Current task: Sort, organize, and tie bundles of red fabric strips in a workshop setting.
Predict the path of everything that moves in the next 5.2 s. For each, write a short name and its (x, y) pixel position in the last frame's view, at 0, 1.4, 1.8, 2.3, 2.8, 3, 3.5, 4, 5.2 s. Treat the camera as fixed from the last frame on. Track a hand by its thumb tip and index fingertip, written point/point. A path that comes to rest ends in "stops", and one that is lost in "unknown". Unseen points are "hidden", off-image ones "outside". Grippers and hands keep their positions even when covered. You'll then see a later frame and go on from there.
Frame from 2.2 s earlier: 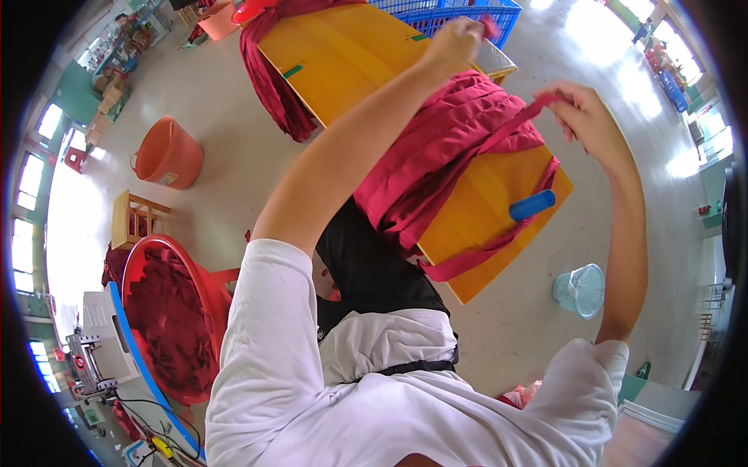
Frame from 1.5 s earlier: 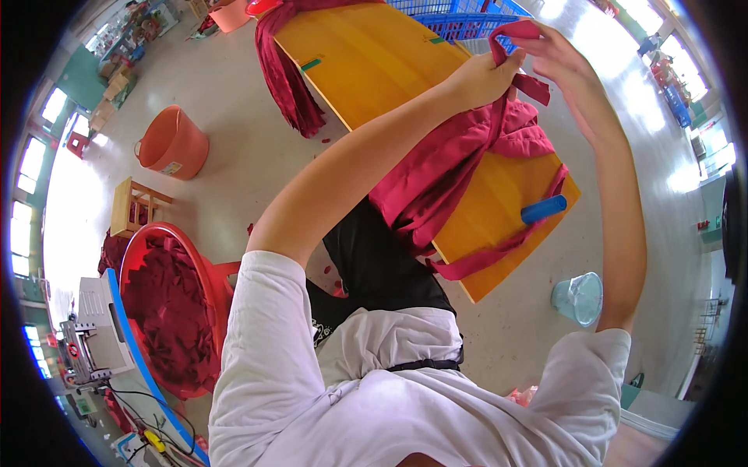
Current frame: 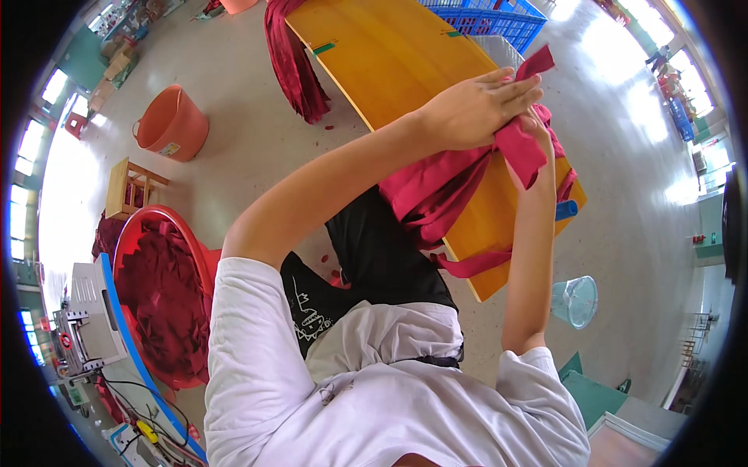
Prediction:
red fabric tie strip: (514, 138) (467, 146) (469, 143) (469, 144) (469, 146) (467, 147) (483, 166) (480, 165) (478, 141)
left hand: (512, 121)/(538, 91) (436, 68)/(420, 82) (451, 100)/(440, 109) (457, 114)/(450, 109) (452, 82)/(455, 88) (453, 83)/(456, 89) (500, 131)/(497, 133) (487, 153)/(481, 154) (466, 96)/(484, 120)
right hand: (521, 110)/(508, 94) (510, 246)/(501, 244) (518, 236)/(504, 230) (504, 218)/(508, 210) (485, 210)/(492, 226) (488, 212)/(495, 229) (497, 202)/(492, 212) (495, 170)/(486, 166) (492, 163)/(483, 176)

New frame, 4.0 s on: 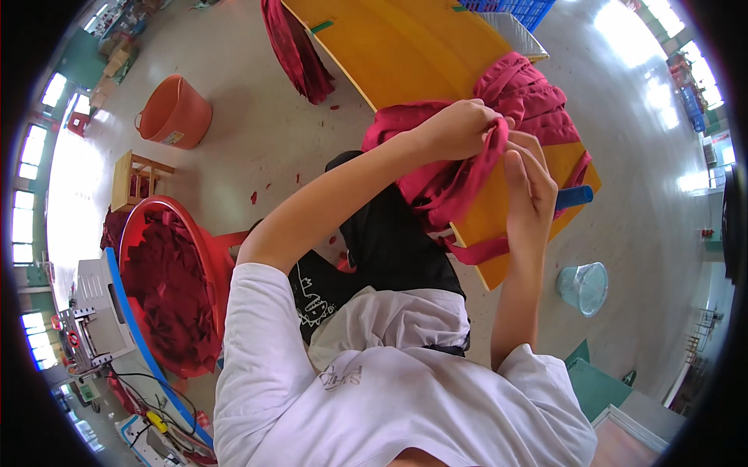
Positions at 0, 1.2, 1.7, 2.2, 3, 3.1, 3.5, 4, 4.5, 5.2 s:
red fabric tie strip: (493, 146) (491, 120) (487, 114) (483, 115) (477, 121) (476, 120) (476, 112) (467, 96) (464, 105) (478, 100)
left hand: (502, 134)/(495, 134) (479, 72)/(498, 99) (475, 76)/(494, 102) (476, 76)/(491, 105) (478, 58)/(483, 88) (487, 62)/(480, 84) (500, 94)/(490, 93) (488, 79)/(481, 87) (477, 88)/(472, 115) (480, 112)/(465, 125)
right hand: (511, 153)/(500, 148) (506, 145)/(497, 158) (494, 125)/(509, 119) (486, 123)/(491, 125) (488, 124)/(494, 133) (489, 131)/(495, 140) (508, 121)/(511, 125) (484, 93)/(477, 80) (485, 92)/(479, 88) (489, 95)/(477, 93)

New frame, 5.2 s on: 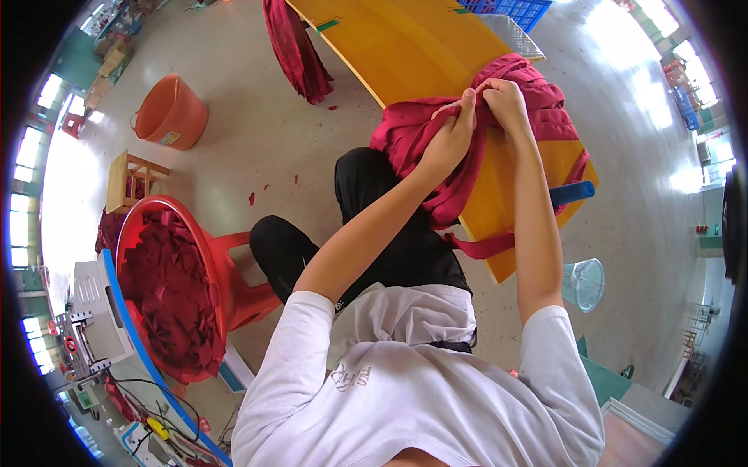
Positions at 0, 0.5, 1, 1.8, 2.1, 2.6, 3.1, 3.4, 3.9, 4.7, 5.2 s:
bundle of red fabric strips: (480, 123) (480, 123) (480, 123) (480, 123) (480, 123) (453, 127) (406, 90) (379, 48) (331, 4) (337, 1) outside
red fabric tie strip: (477, 98) (464, 108) (470, 103) (467, 123) (463, 148) (475, 142) (456, 108) hidden hidden hidden hidden
left hand: (480, 110)/(464, 122) (472, 94)/(473, 130) (469, 99)/(472, 126) (477, 113)/(471, 139) (484, 127)/(480, 146) (472, 176)/(446, 129) (427, 146)/(405, 110) (405, 79)/(377, 51) (345, 159)/(342, 153) (406, 227)/(404, 222) (386, 211)/(384, 209)
right hand: (487, 93)/(475, 91) (479, 86)/(474, 86) (476, 86)/(471, 93) (473, 86)/(471, 92) (476, 90)/(474, 97) (478, 100)/(519, 89) (467, 74)/(499, 65) (428, 32)/(446, 15) (358, 19)/outside (365, 29)/outside outside

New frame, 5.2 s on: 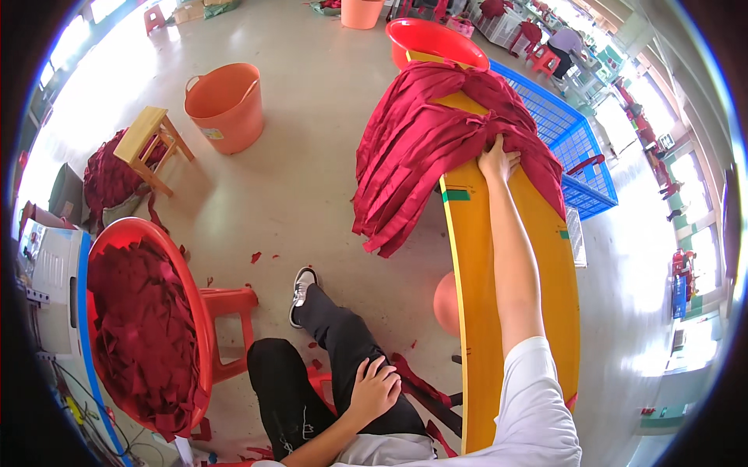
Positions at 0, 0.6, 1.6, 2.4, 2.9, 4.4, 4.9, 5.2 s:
bundle of red fabric strips: (473, 134) (416, 159) stops
red fabric strip: hidden hidden hidden hidden hidden (265, 455) outside outside
left hand: (399, 383)/(397, 380) (381, 396)/(380, 390) (332, 376)/(326, 367) (330, 371)/(320, 360) (319, 382)/(311, 368) (249, 455)/(251, 441) outside outside
right hand: (477, 145)/(499, 132) (479, 160)/(488, 157) (293, 399)/(293, 394) (284, 400)/(286, 393) (269, 424)/(272, 422) outside (350, 387)/(315, 387) (437, 235)/(420, 226)

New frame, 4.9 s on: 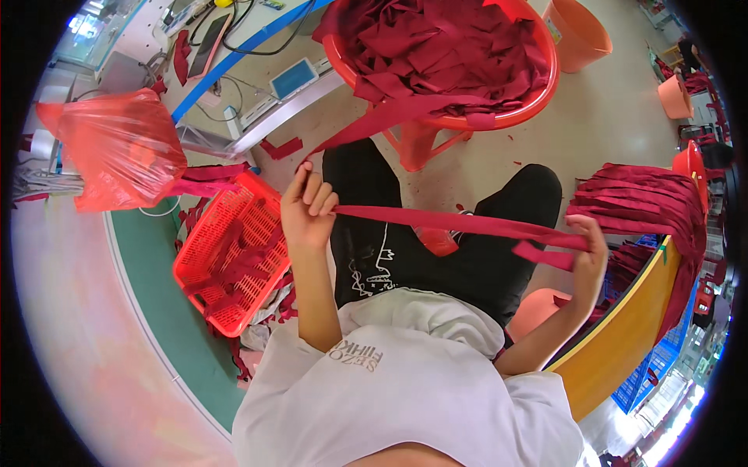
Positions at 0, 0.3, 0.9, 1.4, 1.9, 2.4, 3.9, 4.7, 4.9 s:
red fabric strip: (432, 219) (431, 243) (390, 256) (453, 232) (449, 217) (461, 244) (460, 236) stops
left hand: (301, 168)/(310, 168) (223, 196)/(224, 212) (244, 210)/(257, 214) (347, 174)/(361, 193) (262, 178)/(270, 191) (275, 178)/(284, 182) (366, 166)/(357, 184) (376, 171)/(366, 181) (375, 170)/(365, 181)
right hand: (581, 250)/(576, 223) (654, 253)/(653, 240) (460, 229)/(465, 200) (382, 285)/(378, 235) (546, 226)/(558, 234) (653, 264)/(646, 265) (495, 456)/outside (590, 464)/outside (593, 463)/outside

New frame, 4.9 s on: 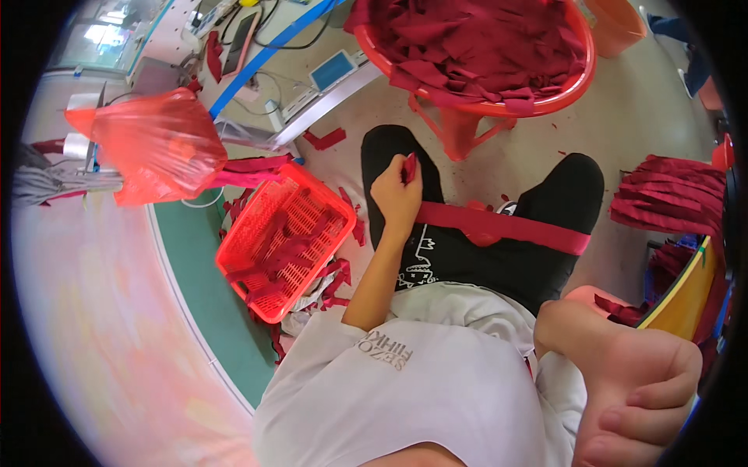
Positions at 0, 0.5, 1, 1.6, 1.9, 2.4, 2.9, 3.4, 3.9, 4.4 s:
red fabric strip: (500, 226) (508, 226) (508, 221) (476, 213) (544, 234) (464, 227) (430, 205) (460, 211) (453, 202) (548, 238)
red fabric strip: hidden hidden hidden (559, 65) (524, 168) (534, 165) (509, 165) (467, 164) (503, 153) (510, 154)
left hand: (414, 159)/(405, 170) (409, 154)/(404, 174) (426, 151)/(422, 149) (397, 146)/(395, 154) (392, 156)/(425, 167) (453, 201)/(462, 203) (415, 180)/(452, 207) (491, 206)/(498, 195) (488, 201)/(495, 191) (425, 166)/(461, 173)

